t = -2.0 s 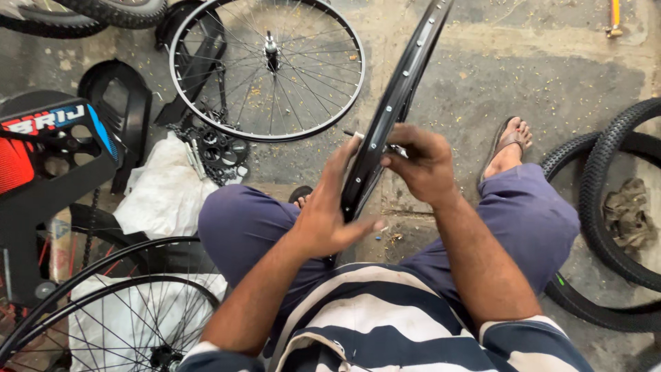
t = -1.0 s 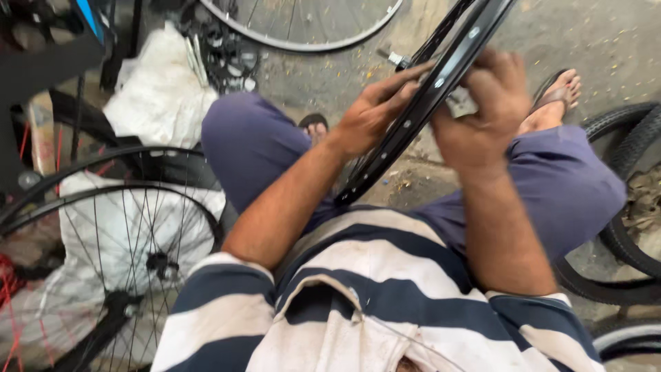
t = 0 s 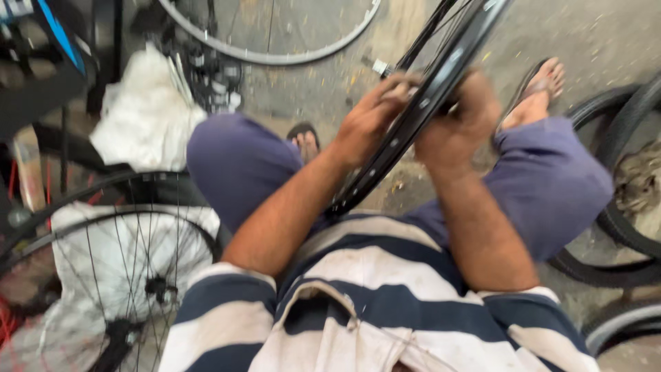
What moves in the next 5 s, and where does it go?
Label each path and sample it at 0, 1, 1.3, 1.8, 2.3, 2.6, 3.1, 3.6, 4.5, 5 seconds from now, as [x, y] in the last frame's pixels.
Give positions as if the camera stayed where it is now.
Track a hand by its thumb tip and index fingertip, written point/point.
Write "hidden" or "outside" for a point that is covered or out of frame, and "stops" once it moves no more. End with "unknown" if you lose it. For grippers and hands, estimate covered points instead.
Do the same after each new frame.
black-rimmed spoked bicycle wheel: [426, 98] [425, 60] [425, 57] [424, 56] [421, 61] [421, 62] [419, 68] [419, 64] [427, 76] [426, 78]
small silver spoke wrench: hidden hidden [443, 80] [436, 85] [429, 89] [432, 89] [434, 89] [436, 89] [444, 96] [448, 100]
left hand: [403, 110]/[409, 102] [386, 164]/[395, 95] [381, 161]/[389, 92] [374, 169]/[382, 106] [377, 172]/[382, 109] [375, 173]/[380, 109] [371, 177]/[376, 109] [376, 171]/[370, 107] [385, 76]/[415, 93] [404, 76]/[426, 86]
right hand: [414, 79]/[441, 83] [422, 80]/[454, 52] [425, 76]/[444, 63] [431, 66]/[415, 51] [395, 83]/[418, 76] [410, 85]/[411, 65] [416, 87]/[418, 49] [391, 92]/[422, 69] [397, 81]/[423, 74] [420, 108]/[416, 65]

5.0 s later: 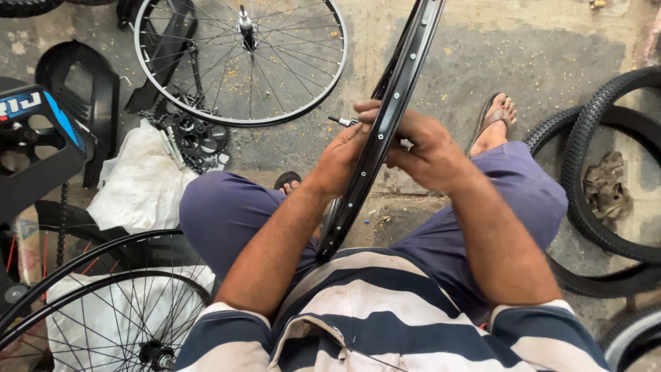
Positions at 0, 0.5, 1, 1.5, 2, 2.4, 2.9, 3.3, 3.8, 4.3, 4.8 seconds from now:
black-rimmed spoked bicycle wheel: [385, 126] [387, 127] [379, 128] [361, 126] [362, 134] [355, 134] [364, 122] [373, 116] [373, 116] [367, 120] [367, 125]
small silver spoke wrench: [405, 144] [401, 147] [398, 151] [389, 135] hidden hidden hidden hidden hidden [384, 129] [413, 80]
left hand: [367, 126]/[389, 132] [366, 131]/[392, 129] [345, 147]/[361, 119] [364, 179]/[351, 102] [361, 218]/[323, 141] [359, 209]/[329, 148] [357, 207]/[328, 148] [356, 206]/[339, 147] [354, 208]/[344, 148] [353, 209]/[332, 151] [351, 201]/[346, 129]
right hand: [383, 153]/[373, 119] [384, 151]/[389, 126] [371, 135]/[388, 111] [365, 150]/[375, 128] [363, 137]/[367, 97] [368, 122]/[362, 110] [339, 118]/[369, 122] [384, 141]/[366, 111] [344, 129]/[347, 102] [364, 127]/[368, 105] [419, 91]/[420, 79]

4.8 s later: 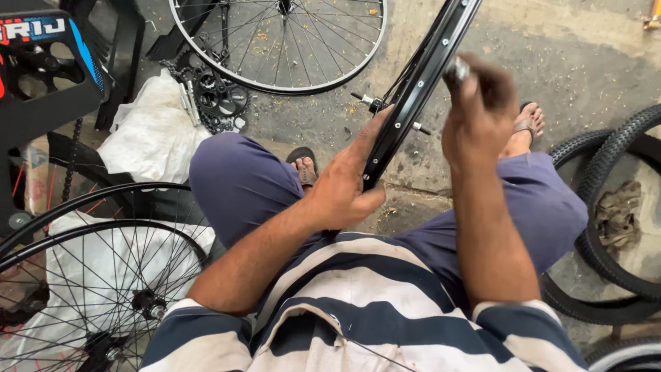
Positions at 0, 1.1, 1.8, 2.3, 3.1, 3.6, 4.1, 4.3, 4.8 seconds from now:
black-rimmed spoked bicycle wheel: [403, 110] [407, 113] [406, 113] [401, 101] [446, 109] [429, 124] [420, 115] [416, 113] [425, 118]
small silver spoke wrench: [459, 70] hidden hidden [468, 76] [563, 133] [411, 139] hidden hidden hidden
left hand: [370, 186]/[381, 110] [381, 123]/[406, 126] [376, 117]/[394, 108] [444, 77]/outside [448, 59]/[468, 7] [399, 166]/[410, 82] [405, 171]/[398, 78] [399, 185]/[379, 97] [410, 190]/[381, 103]
right hand: [462, 84]/[466, 70] [395, 151]/[395, 118] [391, 130]/[405, 112] [490, 85]/[488, 79] [552, 146]/[567, 141] [407, 151]/[420, 139] [404, 116]/[396, 106] [395, 134]/[403, 114] [423, 149]/[410, 120]

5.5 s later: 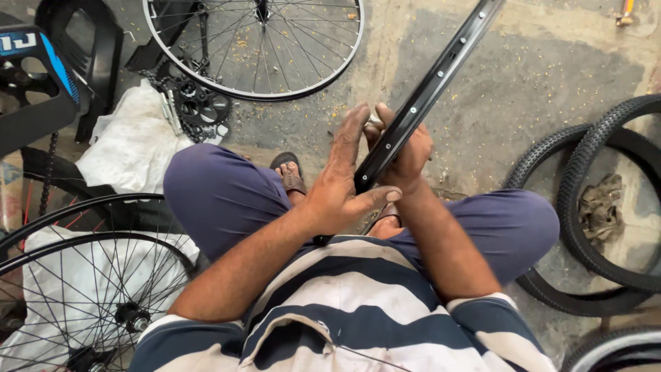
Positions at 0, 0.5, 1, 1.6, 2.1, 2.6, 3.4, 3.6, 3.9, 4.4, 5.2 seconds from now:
small silver spoke wrench: hidden [406, 146] [408, 135] [410, 140] [411, 143] [418, 153] [411, 142] [410, 148] [404, 143] [394, 134] hidden
left hand: [393, 194]/[357, 108] [390, 190]/[355, 107] [372, 193]/[369, 133] [368, 207]/[358, 176] [385, 198]/[376, 128] [386, 200]/[361, 123] [382, 198]/[355, 124] [376, 198]/[353, 126] [339, 224]/[329, 184] [367, 170]/[359, 110] [383, 179]/[365, 101]
right hand: [368, 129]/[379, 106] [368, 139]/[395, 132] [412, 146]/[416, 134] [402, 144]/[395, 116] [404, 146]/[407, 127] [390, 142]/[402, 122] [392, 146]/[399, 122] [378, 134]/[404, 133] [410, 118]/[417, 110] [400, 149]/[409, 134] [370, 142]/[362, 132]

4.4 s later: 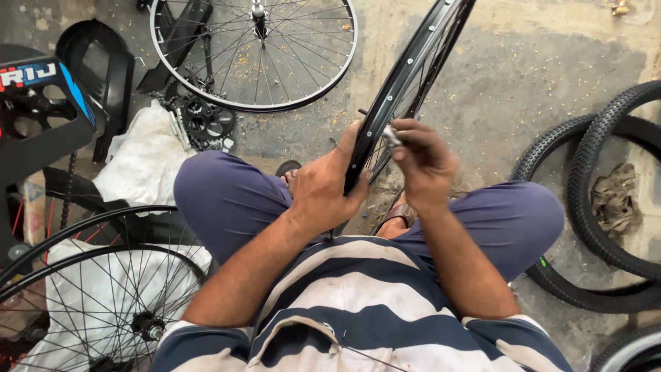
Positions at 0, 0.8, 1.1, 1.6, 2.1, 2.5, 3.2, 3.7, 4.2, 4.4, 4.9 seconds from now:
black-rimmed spoked bicycle wheel: [393, 116] [396, 117] [396, 123] [403, 129] [393, 121] [380, 120] [380, 106] [374, 116] [390, 118] [391, 121] [400, 120]
small silver spoke wrench: [391, 135] hidden hidden hidden hidden [326, 145] [366, 121] [399, 102] hidden hidden hidden
left hand: [367, 172]/[353, 114] [383, 179]/[359, 105] [383, 191]/[355, 115] [390, 198]/[362, 122] [376, 188]/[342, 111] [338, 164]/[316, 100] [360, 157]/[333, 91] [370, 175]/[341, 106] [381, 189]/[362, 118] [384, 192]/[365, 120] [385, 198]/[369, 125]
right hand: [398, 149]/[405, 135] [369, 145]/[361, 136] [363, 167]/[368, 141] [391, 175]/[389, 157] [358, 169]/[358, 149] [318, 154]/[318, 135] [342, 142]/[362, 132] [395, 121]/[400, 107] [418, 95]/[415, 83] [418, 94]/[405, 81] [399, 113]/[415, 112]

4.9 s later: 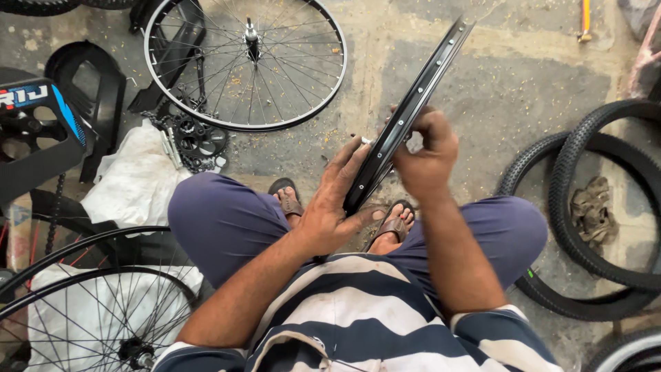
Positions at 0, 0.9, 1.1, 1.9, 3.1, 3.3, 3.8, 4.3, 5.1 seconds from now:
left hand: [380, 215]/[363, 146] [384, 221]/[371, 155] [382, 219]/[369, 153] [385, 220]/[372, 153] [376, 201]/[352, 129] [369, 212]/[339, 137] [378, 217]/[347, 144] [385, 222]/[350, 149] [384, 216]/[350, 146]
right hand: [391, 134]/[406, 133] [386, 128]/[393, 109] [395, 155]/[380, 126] [416, 146]/[416, 129] [382, 149]/[376, 133] [379, 152]/[368, 129] [398, 168]/[400, 147] [369, 165]/[374, 145] [375, 148]/[399, 155]

